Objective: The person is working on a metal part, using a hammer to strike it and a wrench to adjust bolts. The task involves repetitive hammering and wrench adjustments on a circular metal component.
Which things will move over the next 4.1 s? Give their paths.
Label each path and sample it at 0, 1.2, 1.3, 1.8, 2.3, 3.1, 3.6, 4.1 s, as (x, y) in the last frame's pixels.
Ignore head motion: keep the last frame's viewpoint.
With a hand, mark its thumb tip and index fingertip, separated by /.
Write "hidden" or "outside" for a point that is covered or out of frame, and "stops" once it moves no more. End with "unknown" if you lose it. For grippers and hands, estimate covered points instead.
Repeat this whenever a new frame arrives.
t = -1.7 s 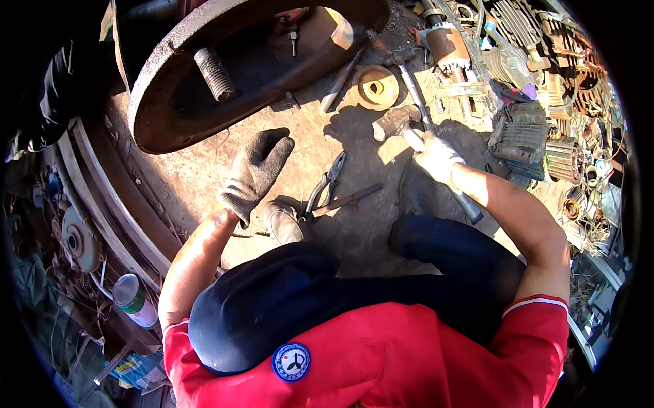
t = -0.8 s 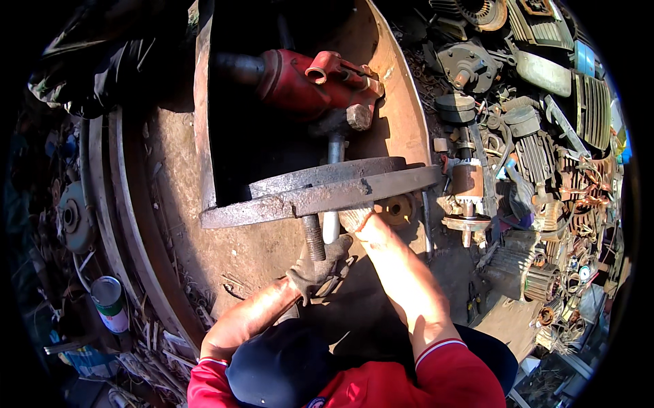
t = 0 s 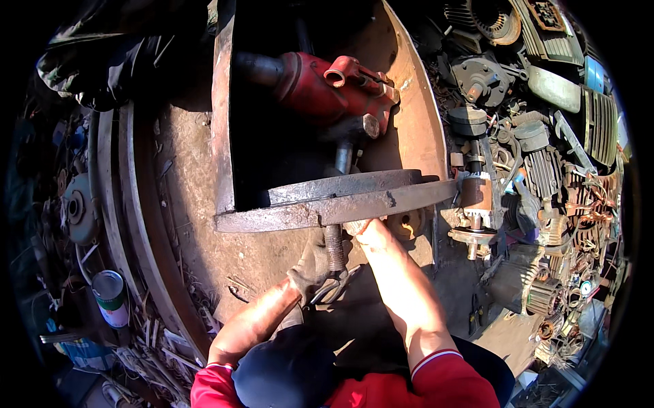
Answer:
sledgehammer with metal handle: (344, 153) (427, 282) (437, 279) (474, 286) stops
thin rusty metal rod: (350, 303) (350, 303) (350, 303) (342, 307) (328, 223) (313, 83) (367, 117) (326, 105)
left hand: (346, 243)/(347, 242) (326, 294)/(320, 266) (330, 290)/(326, 266) (317, 270)/(318, 251) (277, 204)/(270, 141) (293, 199)/(284, 147) (320, 200)/(313, 146) (307, 214)/(277, 160)
right hand: (334, 180)/(337, 181) (450, 283)/(452, 271) (456, 283)/(459, 270) (367, 304)/(361, 298) (325, 236)/(326, 243) (281, 74)/(275, 83) (358, 132)/(354, 137) (312, 118)/(316, 129)

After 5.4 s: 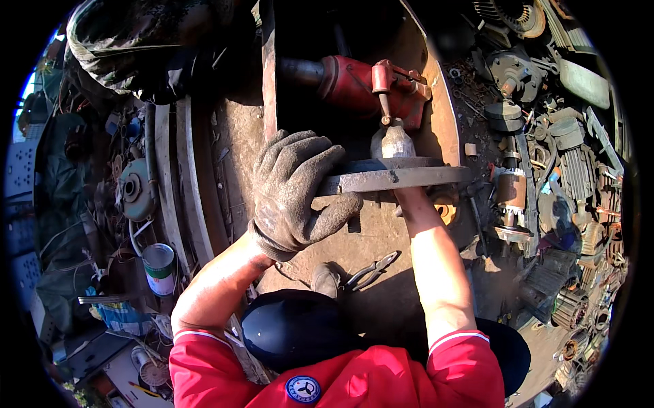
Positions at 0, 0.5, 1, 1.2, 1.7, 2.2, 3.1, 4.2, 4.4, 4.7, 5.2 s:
thin rusty metal rod: (385, 108) (363, 83) (396, 107) (388, 99) (401, 110) (366, 71) (388, 93) (377, 76) (391, 93) (407, 109) (388, 108)
left hand: (352, 198)/(338, 150) (364, 186)/(341, 170) (359, 193)/(335, 172) (355, 186)/(335, 165) (346, 188)/(334, 173) (347, 178)/(334, 162) (361, 182)/(351, 165) (353, 184)/(343, 170) (355, 184)/(347, 172) (351, 176)/(342, 171) (353, 189)/(336, 158)
right hand: (362, 118)/(362, 123) (334, 91)/(334, 97) (387, 124)/(386, 131) (380, 120)/(380, 127) (387, 124)/(387, 132) (345, 79)/(344, 87) (375, 99)/(371, 107) (362, 75)/(354, 89) (383, 83)/(378, 95) (397, 119)/(396, 129) (381, 126)/(382, 134)

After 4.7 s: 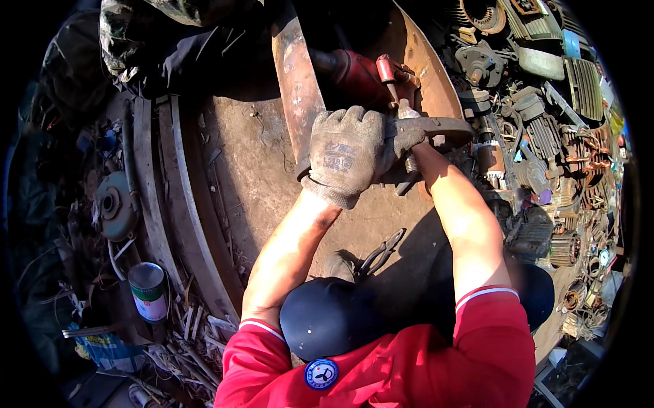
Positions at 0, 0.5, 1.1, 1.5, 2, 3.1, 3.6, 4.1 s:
thin rusty metal rod: (393, 95) (397, 92) (359, 62) (364, 77) (381, 83) hidden (465, 222) (484, 188)
thick steel pipe: (407, 185) (407, 185) (407, 185) (407, 185) (407, 185) (407, 185) (407, 185) (413, 159)
left hand: (383, 135)/(377, 129) (391, 142)/(375, 116) (409, 138)/(394, 116) (398, 130)/(385, 121) (402, 120)/(385, 117) (432, 133)/(405, 86) (462, 223)/(480, 200) (385, 185)/(380, 172)
right hand: (385, 104)/(384, 113) (375, 109)/(376, 116) (336, 56)/(333, 62) (331, 92)/(332, 97) (360, 103)/(361, 107) (373, 115)/(374, 118) (448, 225)/(442, 222) (465, 213)/(468, 195)

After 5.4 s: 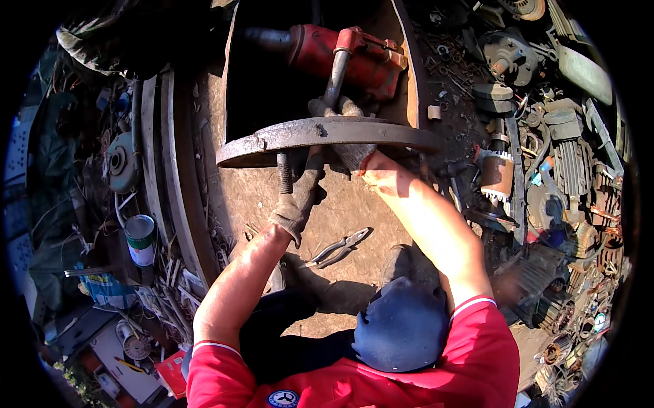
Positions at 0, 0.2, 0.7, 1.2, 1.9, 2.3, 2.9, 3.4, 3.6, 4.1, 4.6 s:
thick steel pipe: (328, 105) (325, 107) (321, 160) (319, 169) (313, 98) (302, 97) (327, 93) (328, 93) (332, 95) (361, 105) (286, 95)
left hand: (323, 150)/(320, 151) (311, 158)/(319, 163) (293, 178)/(294, 179) (275, 171)/(278, 163) (290, 149)/(299, 154) (270, 151)/(274, 138) (317, 152)/(322, 154) (320, 137)/(324, 133) (327, 144)/(330, 138) (388, 156)/(386, 148) (270, 127)/(275, 107)
right hand: (314, 107)/(316, 109) (314, 109)/(313, 113) (344, 141)/(354, 129) (310, 172)/(310, 169) (319, 116)/(310, 123) (319, 185)/(318, 164) (338, 190)/(333, 171) (394, 135)/(391, 107) (381, 139)/(390, 121) (373, 141)/(392, 125) (377, 136)/(394, 119)

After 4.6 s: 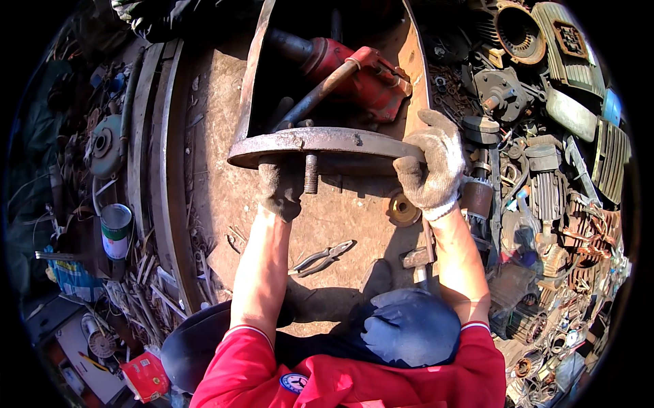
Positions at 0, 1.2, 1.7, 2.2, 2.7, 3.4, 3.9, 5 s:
thick steel pipe: (310, 102) (350, 101) (341, 111) (369, 119) (344, 109) (349, 111) stops
left hand: (284, 130)/(289, 111) (339, 138)/(339, 132) (335, 147)/(334, 139) (377, 154)/(380, 156) (330, 140)/(335, 154) (340, 136)/(349, 141) (353, 140)/(357, 151) (376, 141)/(369, 133)

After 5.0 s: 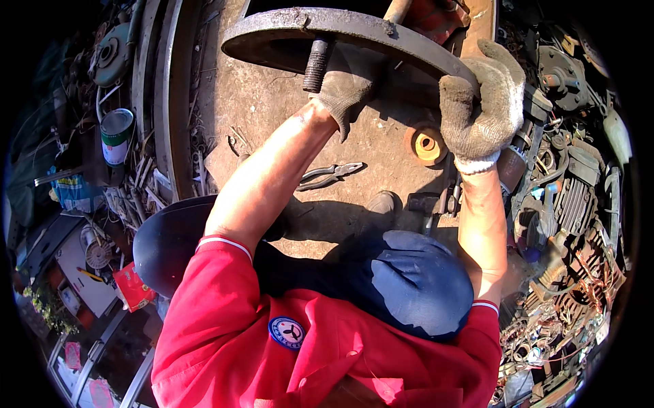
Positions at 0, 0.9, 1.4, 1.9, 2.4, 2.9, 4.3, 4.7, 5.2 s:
thick steel pipe: (394, 14) (392, 6) (397, 19) (386, 16) (385, 17) (398, 16) (410, 34) (419, 31) (408, 31)
left hand: (416, 56)/(409, 47) (389, 67)/(396, 59) (380, 53)/(388, 57) (382, 58)/(382, 70) (374, 50)/(377, 63) (396, 47)/(398, 64) (425, 79)/(425, 80) (427, 69)/(427, 70) (416, 71)/(416, 68)
right hand: (448, 70)/(461, 60) (453, 68)/(462, 60) (448, 70)/(468, 69) (434, 77)/(462, 72) (443, 75)/(470, 70) (433, 77)/(463, 73) (439, 71)/(458, 64) (453, 73)/(462, 68) (446, 70)/(461, 65)

